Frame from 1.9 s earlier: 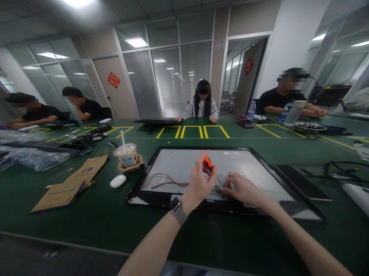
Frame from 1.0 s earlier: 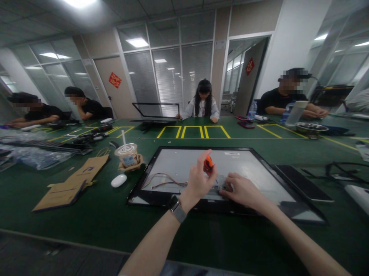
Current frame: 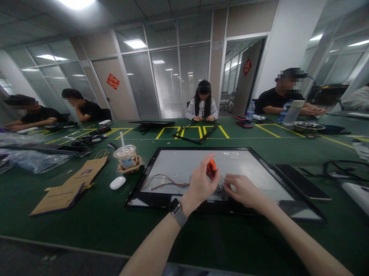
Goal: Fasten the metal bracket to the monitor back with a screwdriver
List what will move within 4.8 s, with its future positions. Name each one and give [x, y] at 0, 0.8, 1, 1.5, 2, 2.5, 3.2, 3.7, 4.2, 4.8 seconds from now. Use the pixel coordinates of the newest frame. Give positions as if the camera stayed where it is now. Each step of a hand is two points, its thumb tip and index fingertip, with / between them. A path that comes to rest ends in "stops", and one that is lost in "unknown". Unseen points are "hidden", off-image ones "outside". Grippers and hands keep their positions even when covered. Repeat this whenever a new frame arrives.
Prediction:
orange and black screwdriver: [213, 171] [219, 174] [219, 175] [222, 174] [218, 174] [215, 172] [222, 177] [219, 176] stops
left hand: [217, 170]/[214, 155] [222, 177]/[223, 161] [223, 178]/[223, 161] [226, 179]/[229, 163] [226, 173]/[225, 169] [217, 171]/[223, 168] [219, 172]/[230, 168] [218, 168]/[223, 166] [226, 170]/[226, 172] [224, 169]/[227, 170]
right hand: [224, 185]/[229, 193] [226, 179]/[229, 186] [226, 179]/[229, 187] [228, 177]/[228, 182] unknown

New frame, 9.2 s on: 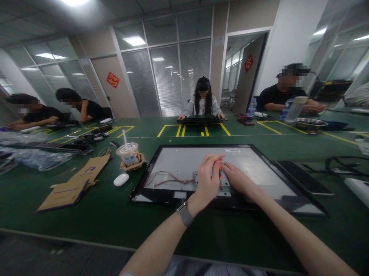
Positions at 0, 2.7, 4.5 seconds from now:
left hand: [218, 162]/[226, 157] [229, 171]/[232, 161] [231, 173]/[233, 163]

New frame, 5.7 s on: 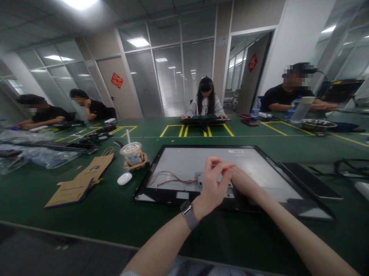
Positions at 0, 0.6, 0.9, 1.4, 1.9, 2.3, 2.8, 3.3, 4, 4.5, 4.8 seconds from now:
left hand: [230, 169]/[236, 166] [225, 162]/[229, 162] [219, 160]/[228, 158] [219, 159]/[226, 158] [216, 158]/[224, 157] [218, 160]/[226, 157] [216, 160]/[226, 159] [225, 162]/[231, 161] [224, 163]/[229, 159] [225, 163]/[233, 160] [225, 163]/[233, 162]

